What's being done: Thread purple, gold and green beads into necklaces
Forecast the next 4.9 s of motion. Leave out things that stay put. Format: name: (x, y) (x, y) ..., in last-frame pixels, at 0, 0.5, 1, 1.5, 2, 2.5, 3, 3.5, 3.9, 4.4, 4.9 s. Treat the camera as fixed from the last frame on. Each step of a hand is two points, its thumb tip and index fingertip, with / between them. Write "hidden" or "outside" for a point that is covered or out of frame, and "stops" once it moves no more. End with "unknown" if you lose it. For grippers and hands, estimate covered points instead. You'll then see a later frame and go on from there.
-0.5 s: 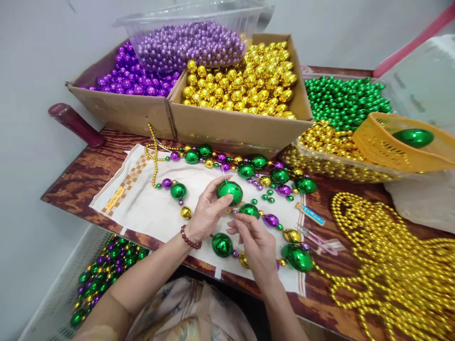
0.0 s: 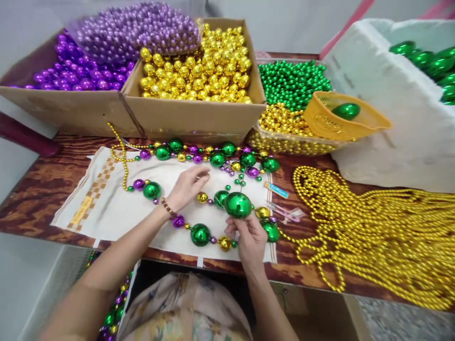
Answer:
large green bead: (238, 205) (237, 214) (217, 199) (207, 203) (207, 196) (205, 193) (212, 191) (221, 190) (230, 181) (207, 170) (187, 177)
long beading needle: (241, 186) (239, 191) (206, 178) (198, 182) (204, 184) (207, 173) (210, 158) (219, 156) (254, 152) (300, 121) (313, 125)
small light purple bead: hidden hidden (189, 162) (180, 164) (196, 175) (203, 176) (210, 174) hidden hidden hidden hidden
left hand: (211, 179)/(215, 173) (235, 174)/(238, 176) (188, 160)/(191, 157) (180, 164)/(182, 160) (199, 174)/(200, 169) (207, 168)/(208, 170) (214, 166)/(216, 169) (225, 166)/(223, 168) (251, 164)/(250, 175) (233, 159)/(233, 163) (191, 159)/(193, 160)
right hand: (236, 216)/(232, 221) (235, 223)/(230, 228) (224, 213)/(223, 221) (217, 215)/(217, 225) (215, 210)/(214, 216) (210, 211)/(209, 212) (216, 205)/(216, 209) (217, 202)/(216, 207) (257, 153)/(252, 152) (262, 130)/(255, 137) (282, 150)/(279, 154)

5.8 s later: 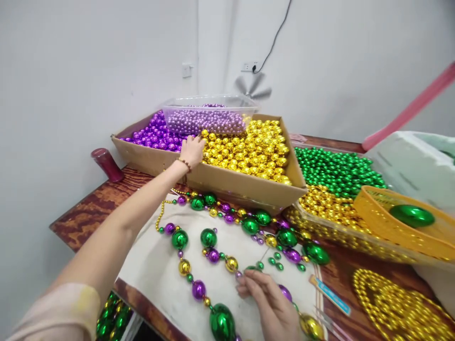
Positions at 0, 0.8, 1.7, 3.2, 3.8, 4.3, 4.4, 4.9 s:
long beading needle: (260, 260) (242, 252) (240, 255) (248, 248) (227, 239) (223, 216) (223, 211) (299, 242)
medium gold bead: hidden (234, 206) (248, 234) (255, 273) (235, 264) (230, 251) (227, 248) hidden
small green bead: hidden hidden hidden (249, 225) (222, 217) (227, 235) (226, 234) hidden
left hand: (200, 150)/(205, 148) (231, 204)/(234, 198) (244, 233)/(243, 222) (245, 221)/(245, 218) (221, 216)/(223, 209) (229, 229)/(231, 228) (228, 225)/(231, 228) (243, 244)/(242, 252)
right hand: (250, 279)/(246, 276) (248, 288)/(240, 281) (247, 283)/(238, 279) (255, 291)/(247, 286) (241, 284)/(234, 280) (229, 259)/(234, 244) (226, 256)/(236, 239) (278, 236)/(272, 237)

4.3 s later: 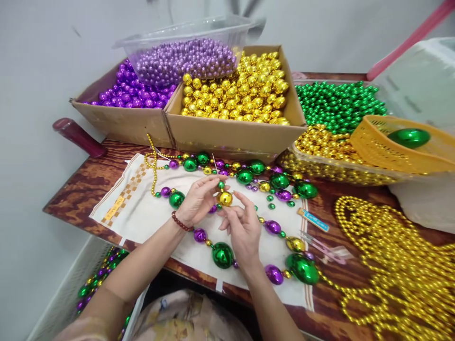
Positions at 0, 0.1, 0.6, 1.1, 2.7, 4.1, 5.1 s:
large green bead: (201, 193) (201, 193) (201, 193) (201, 193) (201, 193) (201, 193) (192, 200)
purple, gold and green bead necklace: (223, 255) (223, 255) (222, 255) (222, 257) (226, 256) (203, 256) (202, 299)
long beading needle: (216, 169) (216, 164) (296, 172) (325, 158) hidden hidden hidden
medium gold bead: (225, 199) (222, 197) hidden hidden (202, 183) (184, 179) (165, 222)
small green bead: (221, 185) (220, 183) hidden hidden hidden (189, 176) (172, 208)
left hand: (223, 179)/(226, 178) (222, 175)/(225, 179) (238, 191)/(238, 197) (229, 186)/(227, 190) (204, 173)/(203, 176) (121, 125)/(118, 130) (150, 149)/(153, 159)
right hand: (226, 206)/(231, 193) (223, 205)/(232, 189) (276, 174)/(268, 178) (307, 175)/(300, 178) (314, 203)/(311, 206) (208, 152)/(213, 157) (151, 182)/(151, 175)

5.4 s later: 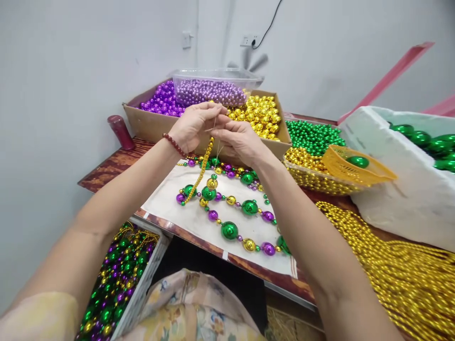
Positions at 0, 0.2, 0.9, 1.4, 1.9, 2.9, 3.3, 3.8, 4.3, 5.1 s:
large green bead: (209, 192) (211, 192) (215, 185) (212, 188) (210, 186) (220, 190) (216, 190) (212, 188) (215, 191) (225, 198)
purple, gold and green bead necklace: (229, 230) (229, 230) (226, 222) (227, 223) (228, 221) (234, 220) (236, 221) (238, 221) (236, 220) (230, 215)
medium gold bead: (212, 183) (210, 178) (207, 190) (206, 195) (215, 192) (232, 186) (230, 187) (226, 185) (227, 188) (231, 196)
pink thread snips: hidden hidden hidden hidden hidden hidden hidden (300, 230) (313, 221) (218, 168)
left hand: (225, 106)/(224, 111) (227, 101)/(224, 105) (180, 88)/(178, 88) (177, 144)/(176, 148) (213, 157)/(210, 161) (230, 178)/(227, 181) (229, 181)/(225, 185) (225, 182)/(221, 186) (225, 186)/(221, 192) (227, 189)/(225, 195)
right hand: (211, 131)/(210, 130) (207, 129)/(217, 133) (198, 155)/(207, 159) (207, 161)/(210, 166) (216, 167)/(215, 169) (225, 167)/(220, 167) (254, 159)/(252, 156) (309, 239)/(305, 236) (314, 225)/(321, 231) (220, 176)/(222, 178)

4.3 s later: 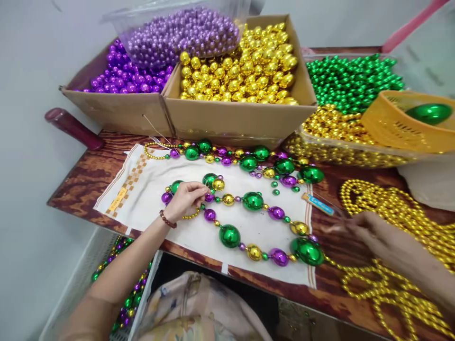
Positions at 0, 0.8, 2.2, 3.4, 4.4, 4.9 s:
large green bead: (210, 181) (208, 182) (217, 182) (209, 180) (215, 189) (205, 181)
purple, gold and green bead necklace: (229, 236) (221, 230) (233, 234) (224, 230) stops
pink thread snips: (343, 222) (209, 166) (323, 209) (323, 221) stops
left hand: (211, 190)/(209, 195) (215, 192)/(214, 198) (216, 177)/(215, 181) (207, 168)/(207, 169) (207, 166)/(208, 169) (210, 168)/(204, 168)
right hand: (342, 221)/(351, 228) (208, 169)/(212, 170) (320, 210)/(325, 212) (216, 175)/(217, 180) (209, 170)/(210, 173) (211, 177)/(212, 183)

